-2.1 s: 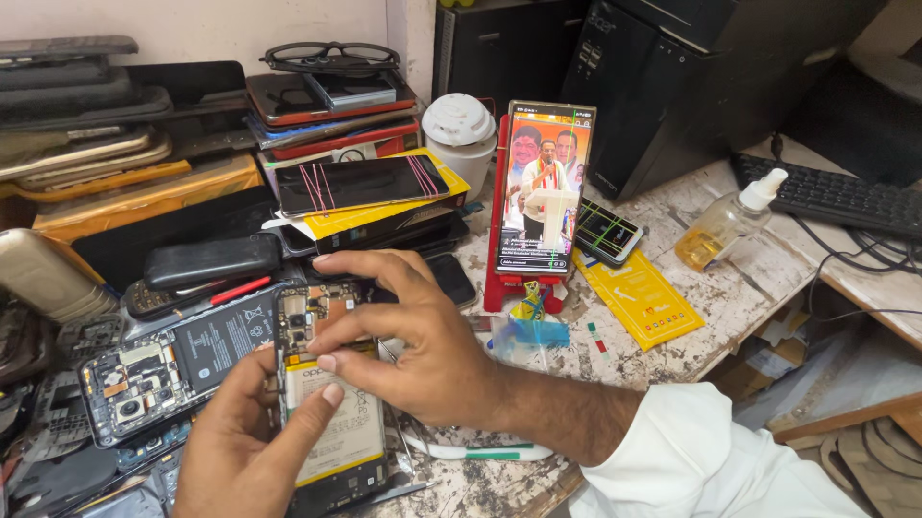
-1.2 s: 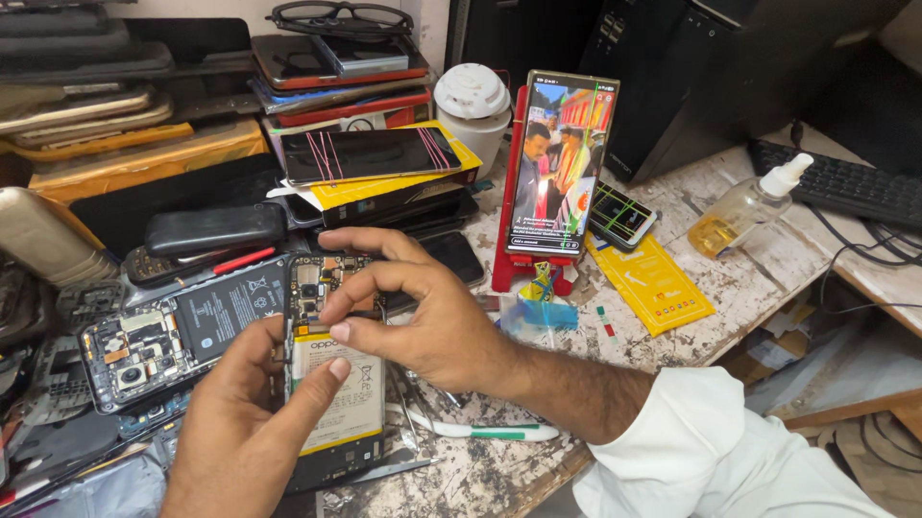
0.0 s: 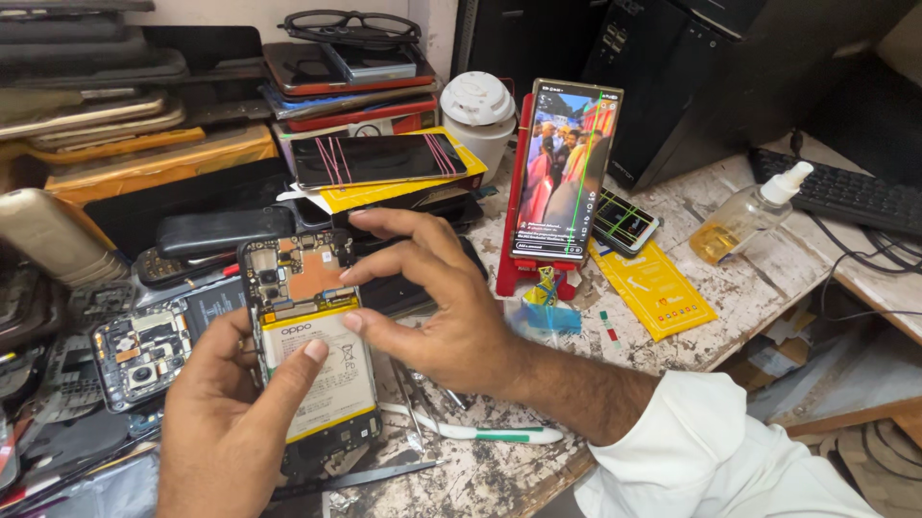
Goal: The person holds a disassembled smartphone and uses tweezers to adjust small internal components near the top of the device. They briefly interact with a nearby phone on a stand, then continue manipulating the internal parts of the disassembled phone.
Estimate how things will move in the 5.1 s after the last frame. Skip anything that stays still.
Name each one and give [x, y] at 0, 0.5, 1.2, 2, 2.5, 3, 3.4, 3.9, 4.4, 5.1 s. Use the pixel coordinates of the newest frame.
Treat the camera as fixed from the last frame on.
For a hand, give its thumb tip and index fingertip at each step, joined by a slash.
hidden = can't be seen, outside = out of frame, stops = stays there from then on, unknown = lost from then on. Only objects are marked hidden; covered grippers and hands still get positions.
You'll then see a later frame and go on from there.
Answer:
disassembled Oppo phone with yellow-edged battery: [313, 350] [339, 334] [319, 324] [307, 328] [299, 331] [299, 341] [322, 373] [300, 359] [300, 365] [302, 376]
left hand: [314, 353]/[300, 312] [340, 336]/[328, 303] [322, 325]/[309, 295] [308, 331]/[298, 299] [297, 329]/[289, 302] [304, 340]/[296, 306] [316, 379]/[316, 336] [295, 362]/[293, 322] [311, 366]/[296, 333] [307, 384]/[291, 342]
right hand: [353, 324]/[354, 281] [374, 307]/[387, 274] [357, 299]/[358, 271] [343, 305]/[347, 276] [341, 303]/[333, 278] [343, 288]/[340, 256] [372, 285]/[345, 289] [378, 286]/[360, 289] [431, 202]/[381, 242] [385, 251]/[365, 257]

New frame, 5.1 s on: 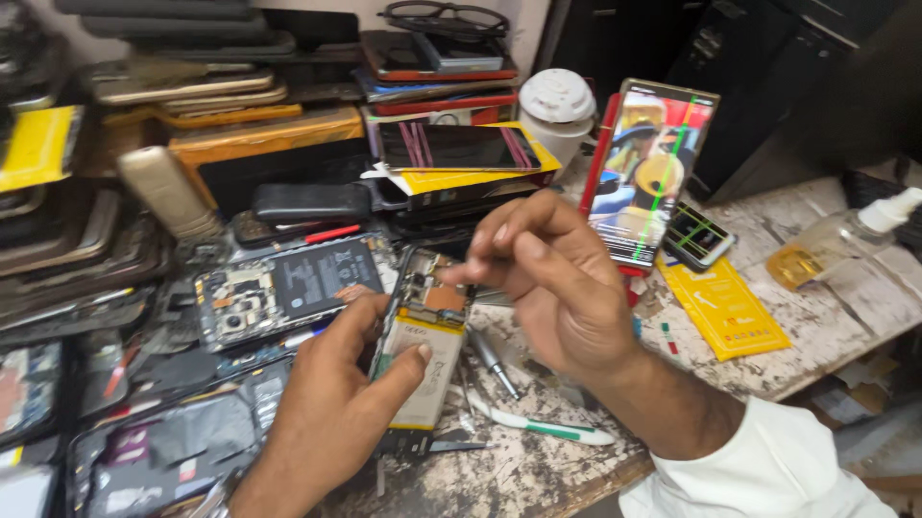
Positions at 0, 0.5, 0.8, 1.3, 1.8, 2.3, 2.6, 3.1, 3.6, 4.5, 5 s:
disassembled Oppo phone with yellow-edged battery: [422, 350] [352, 270] [310, 250] [303, 262] [366, 285] [399, 319] [403, 330] [400, 329] [394, 321] [401, 314] [390, 310]
black tweezers: [438, 446] [438, 446] [438, 446] [395, 446] [543, 184] [526, 236] [512, 262] [511, 235] [470, 292] [456, 312] [449, 335]
left hand: [416, 358]/[399, 315] [345, 283]/[336, 252] [306, 251]/[294, 222] [303, 263]/[289, 233] [365, 279]/[357, 259] [400, 314]/[395, 287] [410, 323]/[404, 295] [405, 323]/[399, 293] [403, 307]/[385, 279] [404, 304]/[372, 281] [399, 309]/[365, 274]
right hand: [533, 236]/[509, 240] [487, 239]/[496, 232] [459, 355]/[460, 335] [445, 458]/[421, 425] [504, 249]/[492, 225] [485, 234]/[469, 220] [455, 259]/[446, 235] [466, 243]/[464, 223] [412, 308]/[408, 282] [397, 308]/[392, 288] [399, 326]/[382, 301]

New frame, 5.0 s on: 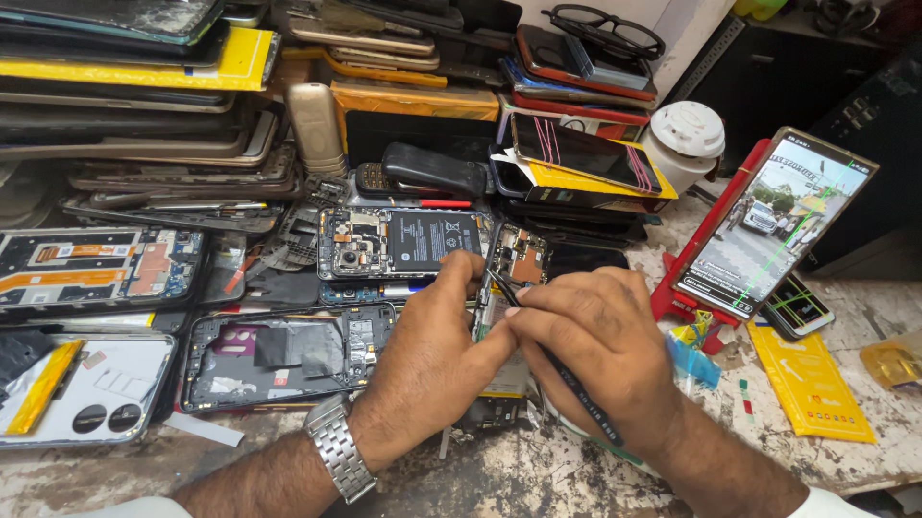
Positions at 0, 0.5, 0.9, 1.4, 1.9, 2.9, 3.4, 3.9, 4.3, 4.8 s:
disassembled Oppo phone with yellow-edged battery: [503, 322] [496, 324] [502, 333] [509, 340] [509, 334] [478, 281] [484, 293] [487, 300] [499, 310] [501, 307]
black tweezers: [562, 366] [543, 368] [580, 365] [578, 383] [550, 401] [653, 289] [650, 283] [613, 339] [640, 322] [642, 300]
left hand: [515, 324]/[483, 278] [508, 321]/[481, 274] [520, 333]/[488, 278] [522, 340]/[494, 288] [528, 342]/[498, 285] [487, 273]/[468, 239] [492, 283]/[473, 247] [497, 290]/[478, 251] [506, 301]/[490, 258] [509, 303]/[456, 180]
right hand: [517, 343]/[516, 317] [519, 368]/[504, 319] [524, 328]/[528, 303] [523, 336]/[539, 320] [520, 367]/[527, 347] [598, 266]/[612, 243] [590, 267]/[603, 264] [561, 300]/[583, 292] [579, 289]/[603, 282] [586, 282]/[610, 271]

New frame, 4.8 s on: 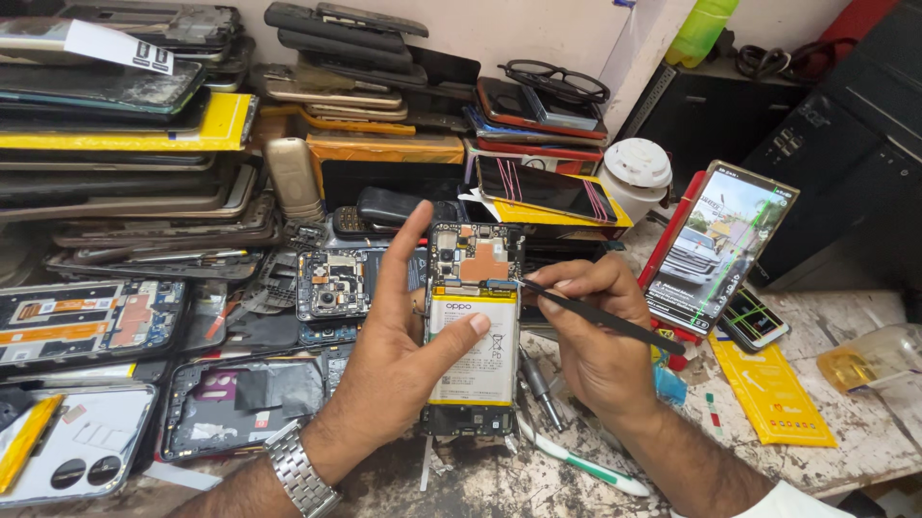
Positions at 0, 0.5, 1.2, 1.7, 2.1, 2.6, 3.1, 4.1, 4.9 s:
disassembled Oppo phone with yellow-edged battery: [473, 329] [474, 327] [468, 341] [481, 376] [480, 376] [477, 380] [479, 383] [437, 281] [483, 373]
black tweezers: [602, 317] [599, 303] [632, 286] [614, 302] [616, 320] [612, 322] [617, 314] [556, 317] [599, 278]
left hand: [479, 325]/[427, 215] [480, 322]/[436, 225] [476, 337]/[433, 222] [489, 381]/[476, 257] [489, 384]/[476, 257] [486, 387]/[474, 260] [487, 392]/[480, 259] [383, 281]/[406, 239] [458, 396]/[467, 365]
right hand: [552, 303]/[572, 291] [552, 296]/[571, 283] [584, 273]/[593, 255] [561, 295]/[581, 280] [555, 308]/[570, 298] [550, 318]/[563, 303] [555, 312]/[572, 297] [490, 325]/[483, 306] [551, 273]/[530, 260]

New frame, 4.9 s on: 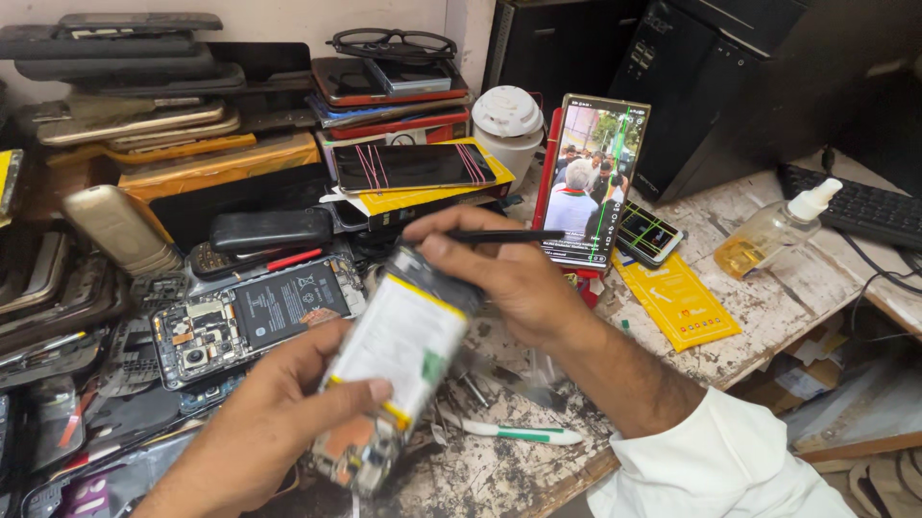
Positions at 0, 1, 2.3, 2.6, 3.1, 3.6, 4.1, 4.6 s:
disassembled Oppo phone with yellow-edged battery: [395, 367] [266, 286] [269, 278] [278, 280] [283, 283] [289, 284] stops
black tweezers: [483, 237] [470, 276] [585, 357] [681, 255] [648, 256] [664, 248] [659, 260] [661, 252]
left hand: [376, 397]/[384, 361] [294, 313]/[264, 276] [306, 308]/[268, 273] [309, 308]/[277, 278] [314, 310]/[285, 283] [318, 315]/[286, 283] stops
right hand: [432, 247]/[412, 238] [421, 300]/[421, 277] [540, 332]/[531, 297] [656, 223]/[656, 185] [629, 236]/[630, 196] [649, 223]/[651, 186] [636, 231]/[633, 200] [643, 228]/[645, 185]

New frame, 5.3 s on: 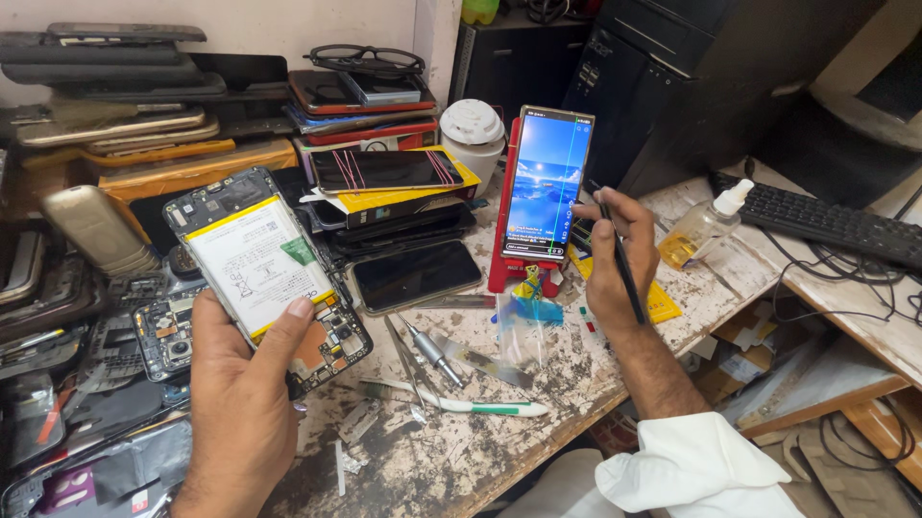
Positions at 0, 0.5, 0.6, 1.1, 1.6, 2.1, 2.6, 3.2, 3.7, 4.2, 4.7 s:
disassembled Oppo phone with yellow-edged battery: [268, 281] [268, 282] [268, 282] [268, 281] [271, 282] [273, 281] [264, 278] [261, 275] [247, 274] [248, 284] [240, 281]
black tweezers: [619, 255] [597, 263] [603, 259] [606, 260] [600, 266] [619, 267] [536, 300] [460, 321] [453, 326] [459, 310] [451, 311]
left hand: [297, 309]/[267, 278] [297, 309]/[267, 280] [296, 311]/[265, 280] [296, 312]/[265, 279] [298, 312]/[268, 279] [300, 309]/[270, 276] [293, 308]/[262, 276] [287, 297]/[265, 277] [278, 293]/[250, 275] [279, 297]/[250, 279] [272, 299]/[235, 274]
right hand: [602, 222]/[602, 198] [572, 226]/[564, 203] [579, 226]/[571, 204] [581, 225]/[574, 203] [574, 229]/[564, 207] [598, 224]/[597, 194] [468, 288]/[443, 253] [410, 314]/[409, 285] [397, 328]/[405, 311] [402, 307]/[397, 286] [397, 313]/[383, 299]

